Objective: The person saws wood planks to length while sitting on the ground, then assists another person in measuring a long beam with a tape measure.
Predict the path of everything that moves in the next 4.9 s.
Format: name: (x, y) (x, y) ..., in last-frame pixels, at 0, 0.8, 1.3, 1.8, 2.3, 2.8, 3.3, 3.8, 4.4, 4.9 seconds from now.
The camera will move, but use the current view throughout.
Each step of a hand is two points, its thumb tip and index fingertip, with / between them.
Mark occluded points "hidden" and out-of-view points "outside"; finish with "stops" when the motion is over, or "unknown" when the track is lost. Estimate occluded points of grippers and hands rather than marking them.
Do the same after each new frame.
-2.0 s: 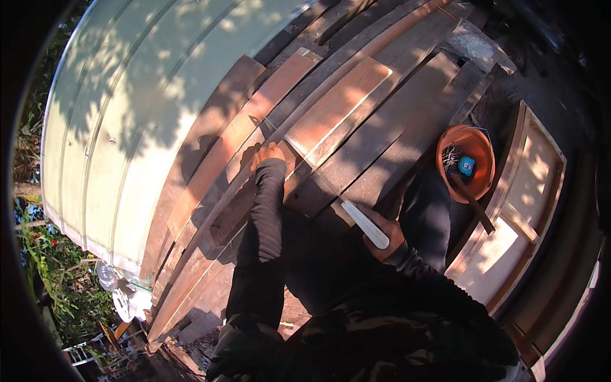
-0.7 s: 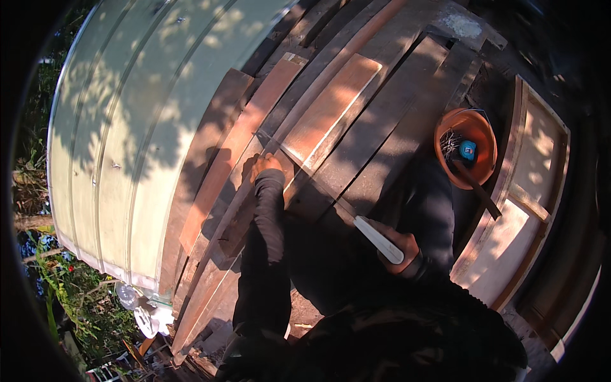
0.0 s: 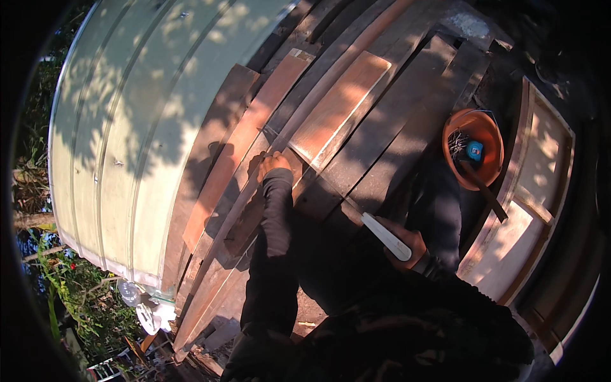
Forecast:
hand saw with white handle: (344, 198) (329, 186) (325, 184) (318, 175) (323, 177) (317, 176) (318, 178) (317, 174) (351, 200) (350, 205)
right hand: (387, 243)/(379, 219) (378, 234)/(368, 209) (369, 227)/(359, 200) (364, 222)/(355, 196) (368, 222)/(359, 197) (359, 224)/(353, 197) (366, 225)/(357, 201) (362, 223)/(354, 196) (400, 253)/(393, 230) (393, 254)/(386, 230)

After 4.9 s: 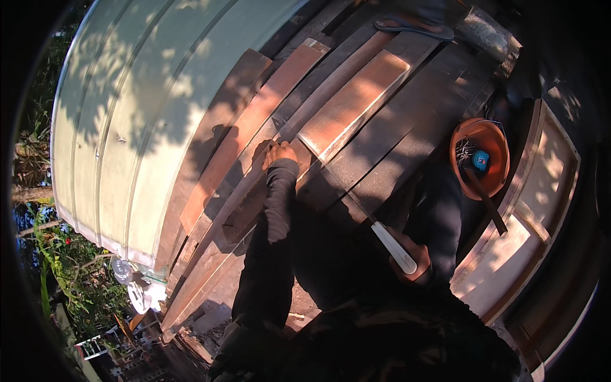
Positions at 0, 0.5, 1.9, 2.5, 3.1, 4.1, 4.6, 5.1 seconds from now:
hand saw with white handle: (355, 201) (355, 200) (326, 159) (341, 184) (368, 214) (358, 208) (361, 208) (357, 202)
left hand: (282, 140)/(278, 144) (283, 140)/(278, 144) (295, 138)/(292, 141) (282, 139)/(278, 142) stops
right hand: (392, 255)/(388, 230) (394, 254)/(391, 230) (371, 208)/(365, 182) (383, 240)/(378, 213) (399, 261)/(395, 238) (395, 262)/(392, 239) (400, 265)/(396, 236) (397, 262)/(394, 233)

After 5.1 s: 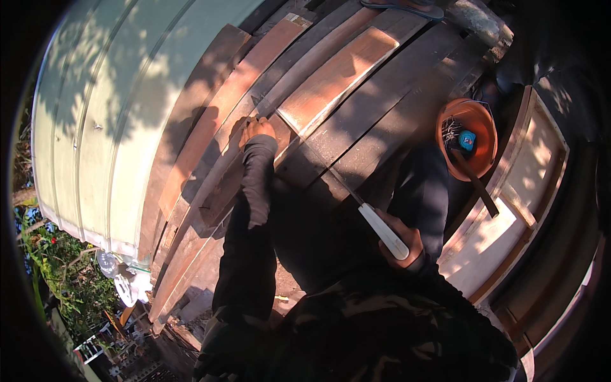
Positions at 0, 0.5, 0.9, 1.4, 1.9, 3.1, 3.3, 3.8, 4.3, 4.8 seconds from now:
hand saw with white handle: (338, 179) (338, 180) (320, 161) (320, 164) (313, 153) (345, 187) (307, 122) (303, 129) (296, 129) (291, 133)
left hand: (260, 118)/(255, 120) (260, 116)/(255, 119) (262, 115)/(258, 118) (258, 117)/(254, 122) (263, 115)/(259, 121) (266, 119)/(260, 120) (280, 111)/(276, 110) (270, 112)/(264, 113) (263, 109)/(259, 113) (260, 114)/(255, 116)
right hand: (382, 242)/(378, 211) (379, 240)/(378, 212) (360, 214)/(355, 188) (361, 223)/(355, 195) (357, 208)/(351, 179) (387, 237)/(380, 211) (349, 175)/(343, 147) (344, 183)/(339, 155) (343, 182)/(335, 154) (337, 186)/(331, 156)

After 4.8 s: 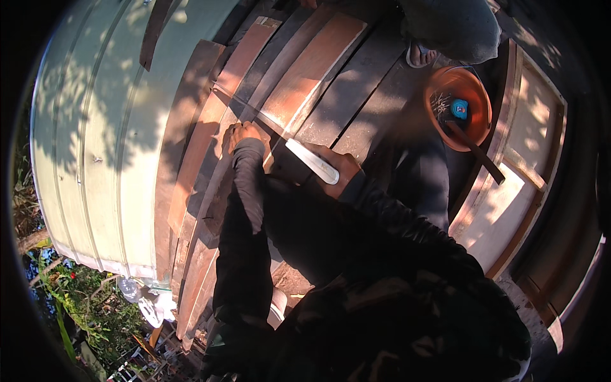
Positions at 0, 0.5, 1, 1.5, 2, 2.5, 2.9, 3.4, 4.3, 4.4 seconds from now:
hand saw with white handle: (274, 133) (285, 132) (274, 130) (266, 128) (267, 123) (264, 122) (276, 117) (268, 111) (317, 155) (274, 118)
left hand: (247, 120)/(244, 123) (249, 119)/(246, 123) (250, 120)/(247, 126) (250, 121)/(244, 125) (254, 119)/(249, 122) (254, 123)/(251, 123) (261, 118)/(256, 122) (256, 116)/(253, 121) (249, 121)/(247, 126) (251, 116)/(248, 120)
right hand: (328, 176)/(317, 148) (332, 178)/(323, 150) (326, 174)/(316, 148) (318, 173)/(310, 143) (320, 169)/(310, 141) (314, 166)/(305, 139) (328, 165)/(317, 141) (320, 162)/(308, 137) (358, 197)/(353, 168) (323, 169)/(314, 140)

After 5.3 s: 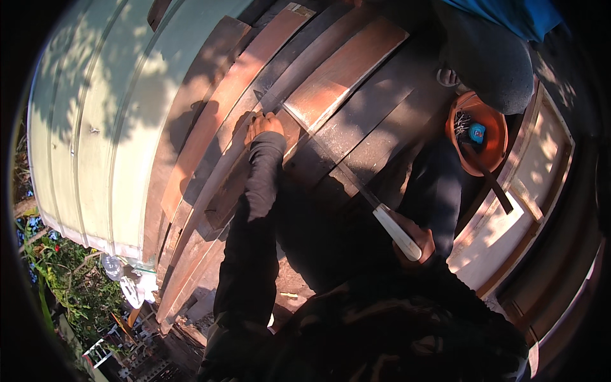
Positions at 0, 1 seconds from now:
right hand: (389, 222)/(384, 200) (396, 236)/(390, 210)

